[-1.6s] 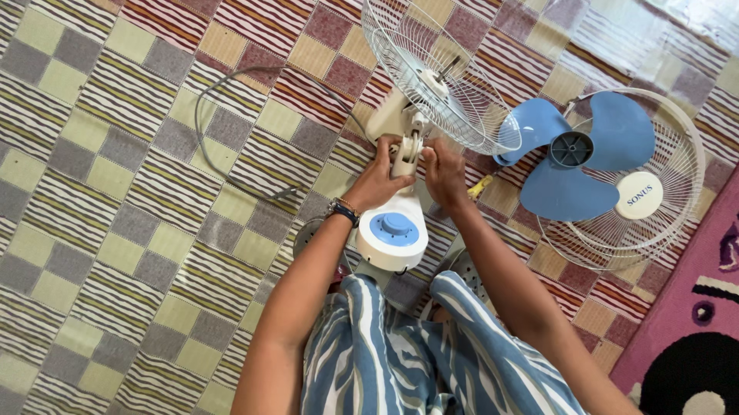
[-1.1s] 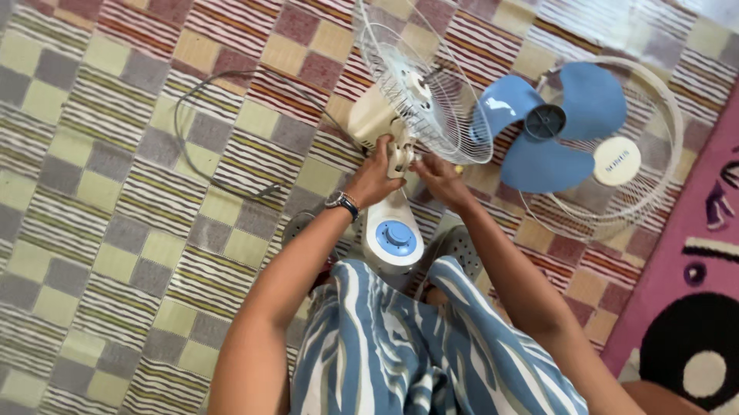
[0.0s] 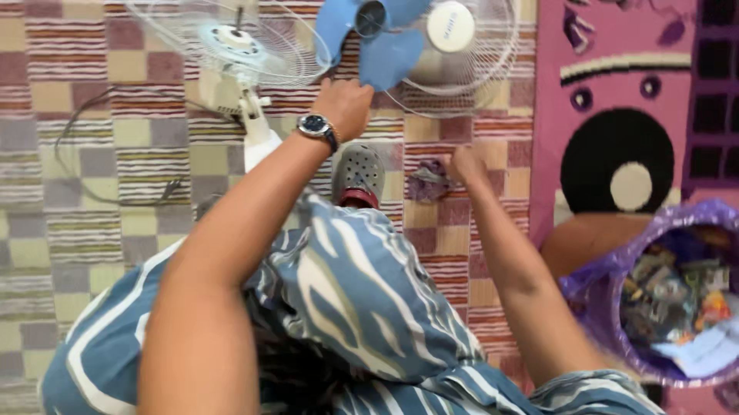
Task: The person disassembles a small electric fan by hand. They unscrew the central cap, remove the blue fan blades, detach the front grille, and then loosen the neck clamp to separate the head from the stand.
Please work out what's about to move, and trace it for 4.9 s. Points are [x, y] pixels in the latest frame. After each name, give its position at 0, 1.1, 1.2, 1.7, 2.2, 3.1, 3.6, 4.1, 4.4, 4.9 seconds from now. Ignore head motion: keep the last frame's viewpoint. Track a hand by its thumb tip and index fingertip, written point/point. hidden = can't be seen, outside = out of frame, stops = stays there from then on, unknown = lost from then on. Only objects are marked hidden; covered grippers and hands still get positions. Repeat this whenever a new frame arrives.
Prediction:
white fan body with rear grille: [245, 90] [382, 79] [383, 78] [385, 56] [385, 31] [381, 3] outside [380, 5] stops
purple cleaning cloth: [432, 181] [401, 109] [383, 97] [357, 42] outside outside outside outside [301, 2] outside
left hand: [364, 106]/[363, 101] [379, 149]/[366, 159] [376, 150]/[371, 158] [340, 96]/[329, 104] [311, 73]/[318, 82] [342, 94]/[317, 63] [341, 92]/[314, 61] [343, 95]/[315, 68] stops
right hand: [442, 155]/[457, 158] [404, 99]/[405, 82] [398, 98]/[390, 75] [389, 72]/[375, 43] [365, 36]/[363, 24] [343, 56]/[333, 48] [340, 52]/[326, 44] [338, 62]/[324, 59] [350, 57]/[336, 53] [349, 59]/[335, 49]

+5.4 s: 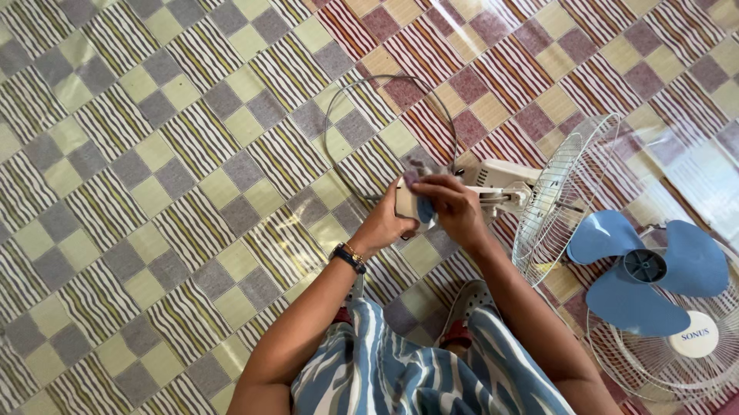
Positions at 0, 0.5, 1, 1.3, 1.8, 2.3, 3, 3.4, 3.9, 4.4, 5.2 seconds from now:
purple cleaning cloth: [418, 174] [419, 175] [431, 172] [444, 179] [440, 212] [422, 234] [433, 230] [429, 165] [419, 160] [409, 158] [432, 166]
left hand: [420, 224]/[409, 174] [420, 223]/[404, 177] [416, 217]/[399, 178] [416, 216]/[398, 178] [417, 211]/[399, 176] [418, 204]/[398, 171] [407, 197]/[397, 168] [407, 198]/[396, 170] [415, 205]/[398, 172] stops
right hand: [428, 193]/[414, 190] [429, 197]/[412, 191] [439, 182]/[427, 165] [443, 201]/[435, 180] [436, 222]/[434, 207] [430, 222]/[420, 206] [446, 214]/[439, 202] [434, 178]/[423, 165] [434, 171]/[416, 159] [423, 173]/[405, 163] [432, 168]/[415, 157]

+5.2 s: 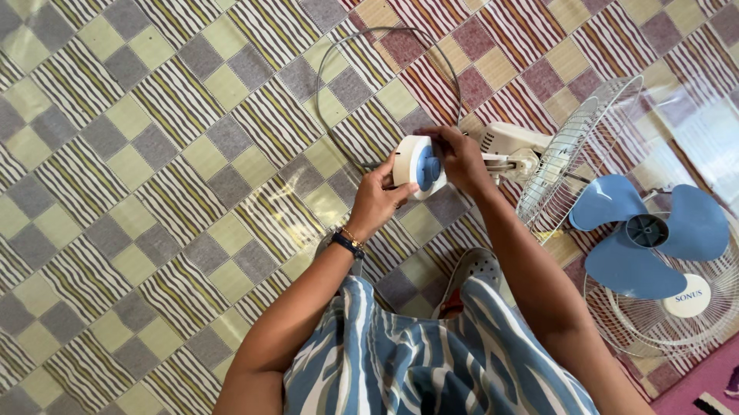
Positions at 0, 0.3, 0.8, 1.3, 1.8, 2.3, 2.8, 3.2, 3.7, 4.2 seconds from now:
purple cleaning cloth: [436, 139] [405, 134] [409, 135] [456, 157] [454, 155] [444, 155] [432, 193] [435, 170] [420, 153] [427, 140]
left hand: [417, 186]/[396, 149] [418, 184]/[407, 154] [417, 184]/[402, 149] [415, 185]/[398, 148] [413, 186]/[399, 150] [413, 182]/[398, 148] [413, 205]/[388, 139] [419, 205]/[391, 141] [420, 195]/[391, 158] [407, 188]/[385, 153]
right hand: [436, 142]/[418, 129] [435, 160]/[402, 142] [433, 162]/[402, 138] [444, 185]/[440, 145] [439, 175]/[441, 139] [442, 175]/[438, 149] [436, 182]/[435, 168] [438, 157]/[427, 137] [429, 160]/[408, 144] [434, 157]/[429, 132]

